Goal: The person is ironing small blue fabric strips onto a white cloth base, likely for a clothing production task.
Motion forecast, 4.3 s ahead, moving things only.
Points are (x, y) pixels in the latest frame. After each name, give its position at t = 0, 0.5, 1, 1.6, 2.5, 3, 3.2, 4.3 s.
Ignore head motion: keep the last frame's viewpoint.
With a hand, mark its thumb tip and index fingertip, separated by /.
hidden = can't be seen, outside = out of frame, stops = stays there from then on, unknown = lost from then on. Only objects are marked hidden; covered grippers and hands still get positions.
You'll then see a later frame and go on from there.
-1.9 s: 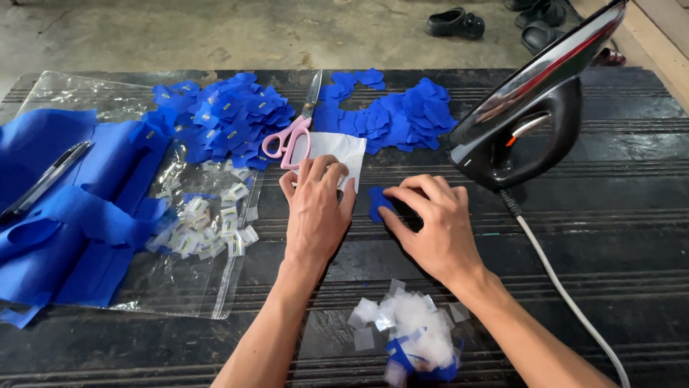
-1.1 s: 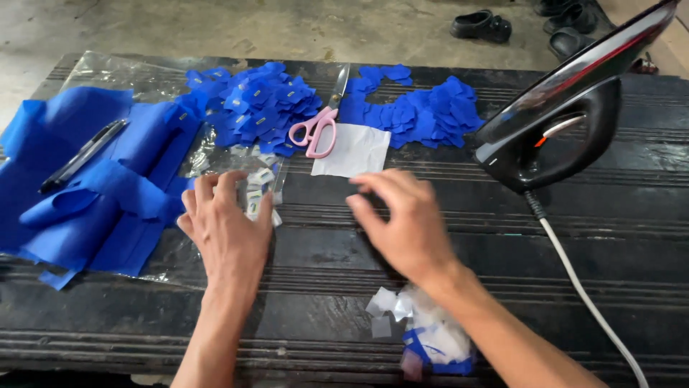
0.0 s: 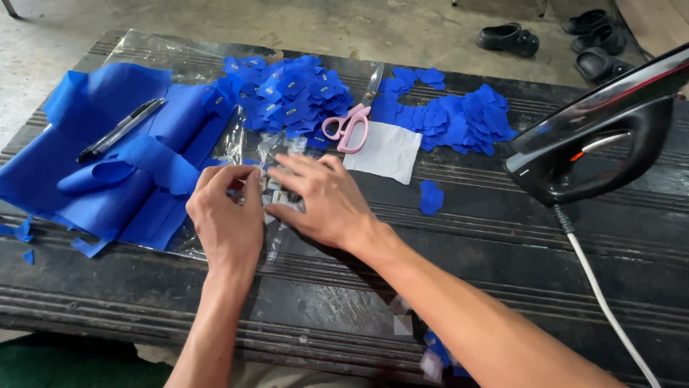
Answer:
pile of small translucent labels: (277, 189) (272, 194) (270, 198) (281, 196) (291, 196) stops
left hand: (254, 177)/(254, 173) (254, 169)/(254, 166) (256, 171)/(256, 167) (262, 177)/(263, 174) (283, 183)/(275, 183) (281, 185)/(276, 183) (277, 184)/(276, 180) (303, 181)/(310, 170)
right hand: (265, 208)/(270, 176) (271, 171)/(265, 144) (262, 175)/(267, 151) (289, 190)/(285, 179) (317, 132)/(320, 139) (312, 101)/(312, 86) (318, 119)/(315, 116) (329, 181)/(325, 180)

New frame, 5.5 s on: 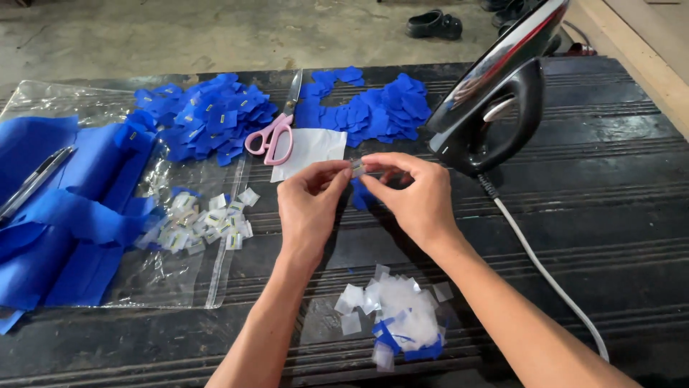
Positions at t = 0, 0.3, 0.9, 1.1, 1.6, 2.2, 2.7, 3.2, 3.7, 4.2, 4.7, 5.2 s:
single small translucent label: (357, 169) (366, 176) (367, 181) (365, 181) (361, 185) (359, 185) (367, 175) (362, 187) (362, 191) stops
left hand: (350, 172)/(350, 162) (356, 182)/(360, 173) (361, 186)/(365, 176) (361, 187)/(360, 181) (357, 184)/(359, 177) (358, 186)/(358, 179) (340, 176)/(341, 164) (361, 203)/(354, 181) (357, 200)/(356, 182) (357, 208)/(356, 183) stops
right hand: (362, 180)/(361, 162) (370, 180)/(364, 166) (371, 185)/(369, 178) (367, 189)/(367, 176) (361, 194)/(358, 175) (356, 194)/(357, 184) (368, 184)/(370, 177) (365, 195)/(366, 184) stops

